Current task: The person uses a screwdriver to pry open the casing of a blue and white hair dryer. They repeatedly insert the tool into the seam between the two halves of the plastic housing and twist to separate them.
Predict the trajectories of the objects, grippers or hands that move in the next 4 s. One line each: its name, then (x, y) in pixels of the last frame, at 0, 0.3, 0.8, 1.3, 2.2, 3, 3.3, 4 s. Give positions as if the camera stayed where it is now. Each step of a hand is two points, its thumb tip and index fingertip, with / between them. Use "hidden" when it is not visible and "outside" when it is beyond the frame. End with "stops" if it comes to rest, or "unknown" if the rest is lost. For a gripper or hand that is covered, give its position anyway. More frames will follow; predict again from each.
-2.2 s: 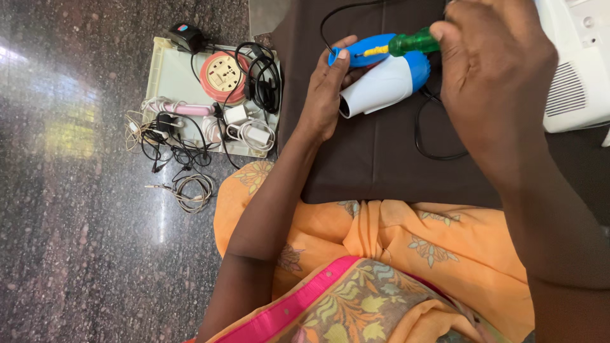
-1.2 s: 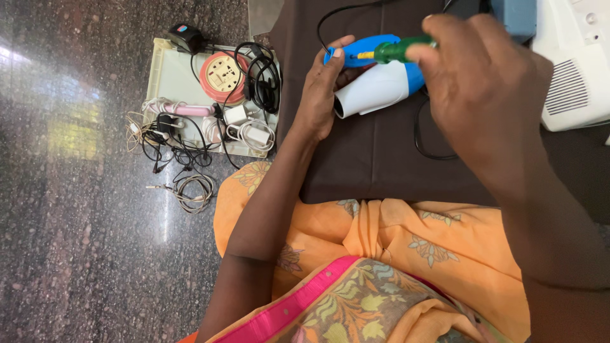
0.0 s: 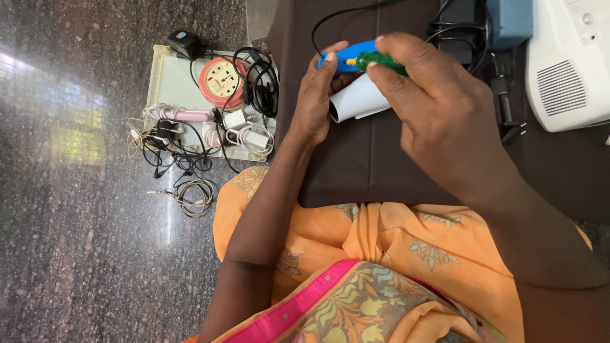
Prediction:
green-handled screwdriver: (372, 62) (385, 54) (382, 64) (469, 88) (460, 81) (424, 73) (448, 75) (432, 74)
left hand: (331, 54)/(346, 44) (326, 52)/(343, 45) (323, 54)/(339, 50) (321, 60)/(337, 59) (330, 65)/(343, 60) (332, 59)/(343, 52) (334, 59)/(344, 48) (329, 55)/(340, 46)
right hand: (393, 84)/(378, 66) (400, 40)/(421, 22) (394, 65)/(412, 46) (515, 94)/(527, 86) (487, 95)/(502, 72) (471, 113)/(446, 79) (467, 88)/(464, 83) (459, 105)/(457, 77)

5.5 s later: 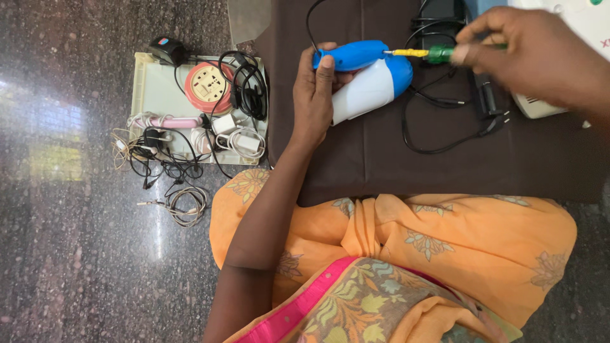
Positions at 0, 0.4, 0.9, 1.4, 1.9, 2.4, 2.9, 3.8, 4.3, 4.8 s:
green-handled screwdriver: (438, 55) (430, 68) (428, 62) (426, 65) (426, 60) (433, 51) (429, 45) (420, 60) (422, 58) (427, 54)
left hand: (327, 58)/(334, 47) (327, 58)/(334, 48) (327, 59)/(336, 49) (324, 57)/(332, 47) (315, 56)/(320, 42) (315, 58)/(321, 46) stops
right hand: (458, 59)/(465, 40) (449, 72)/(461, 74) (456, 73)/(465, 52) (439, 94)/(474, 66) (464, 81)/(467, 58) (470, 64)/(474, 42) (469, 51)/(473, 38) (440, 71)/(463, 47) (458, 63)/(463, 45) (465, 65)/(467, 49)

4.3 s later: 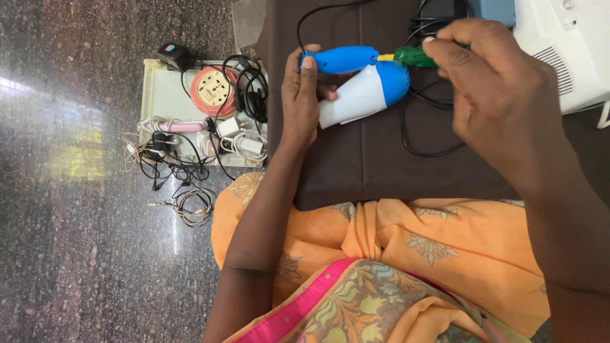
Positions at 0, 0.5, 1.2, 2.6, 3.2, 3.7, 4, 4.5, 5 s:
blue and white hair dryer: (360, 86) (360, 86) (362, 84) (360, 85) (361, 63) (366, 67) (371, 66) (375, 66) (376, 68)
green-handled screwdriver: (410, 56) (417, 52) (403, 58) (381, 67) (378, 89) (371, 109) (385, 102) (390, 107) (388, 114)
left hand: (308, 58)/(319, 48) (309, 58)/(319, 50) (307, 57)/(318, 49) (317, 61)/(324, 48) (323, 60)/(322, 40) (323, 64)/(325, 44) (332, 65)/(331, 44) (344, 69)/(341, 45) (344, 71)/(342, 46)
right hand: (446, 61)/(450, 42) (455, 63)/(456, 46) (434, 72)/(428, 52) (407, 74)/(422, 58) (395, 124)/(397, 93) (367, 138)/(377, 105) (390, 115)/(401, 106) (402, 121)/(406, 111) (390, 148)/(397, 104)

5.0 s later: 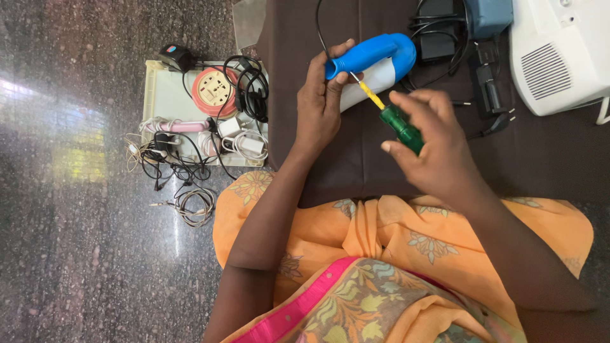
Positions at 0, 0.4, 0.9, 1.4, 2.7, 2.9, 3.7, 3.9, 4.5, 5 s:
blue and white hair dryer: (376, 68) (377, 69) (377, 67) (378, 67) (371, 71) (373, 72) (375, 86) (375, 86) (380, 83) (373, 67)
green-handled screwdriver: (389, 114) (394, 115) (393, 109) (391, 113) (420, 109) (454, 91) (429, 112) (434, 107) (442, 100) (442, 98)
left hand: (345, 71)/(342, 45) (347, 72)/(344, 48) (347, 73)/(344, 48) (345, 71)/(344, 46) (331, 67)/(332, 45) (324, 66)/(329, 45) (323, 67)/(329, 50) (323, 68)/(330, 50) (328, 68)/(336, 53) (378, 90)/(362, 59)
right hand: (391, 148)/(398, 104) (407, 115)/(397, 107) (404, 125)/(402, 106) (405, 140)/(401, 105) (438, 138)/(427, 103) (459, 120)/(466, 86) (439, 139)/(443, 109) (446, 131)/(457, 113) (463, 125)/(477, 106) (453, 120)/(462, 101)

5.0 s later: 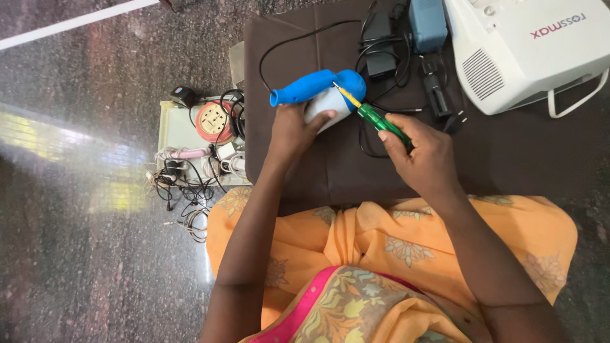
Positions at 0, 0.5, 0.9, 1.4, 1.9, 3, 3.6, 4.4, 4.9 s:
blue and white hair dryer: (326, 96) (326, 91) (326, 89) (326, 84) (325, 84) (323, 92) (319, 96) stops
green-handled screwdriver: (370, 114) (370, 107) (371, 108) (370, 109) (370, 116) (357, 103) (362, 95) (354, 114) (364, 110)
left hand: (332, 115)/(316, 90) (340, 118)/(318, 84) (341, 117)/(317, 84) (340, 114)/(315, 79) (340, 114)/(313, 82) (336, 121)/(313, 91) (331, 128)/(307, 94) (332, 130)/(310, 97) (334, 128)/(307, 99)
right hand: (382, 132)/(388, 116) (382, 130)/(379, 114) (388, 118)/(387, 106) (389, 114)/(394, 100) (398, 131)/(389, 108) (384, 112)/(385, 93) (391, 101)/(394, 85) (365, 140)/(368, 114) (379, 111)/(381, 102)

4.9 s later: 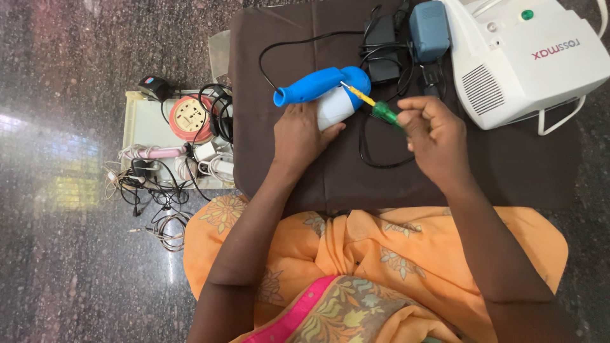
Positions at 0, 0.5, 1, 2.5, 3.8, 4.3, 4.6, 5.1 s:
green-handled screwdriver: (381, 111) (383, 103) (380, 100) (383, 98) (376, 107) (408, 130) (352, 140) (352, 133)
left hand: (342, 126)/(315, 95) (339, 128)/(314, 92) (337, 129)/(318, 88) (335, 129)/(315, 87) (288, 84)/(293, 71) (281, 84)/(292, 70) (277, 85)/(294, 71) (286, 89)/(303, 74)
right hand: (399, 112)/(400, 103) (411, 116)/(410, 105) (410, 119)/(412, 106) (411, 109)/(417, 97) (411, 106)/(396, 110) (431, 153)/(431, 120) (374, 165)/(371, 133) (369, 157)/(367, 128)

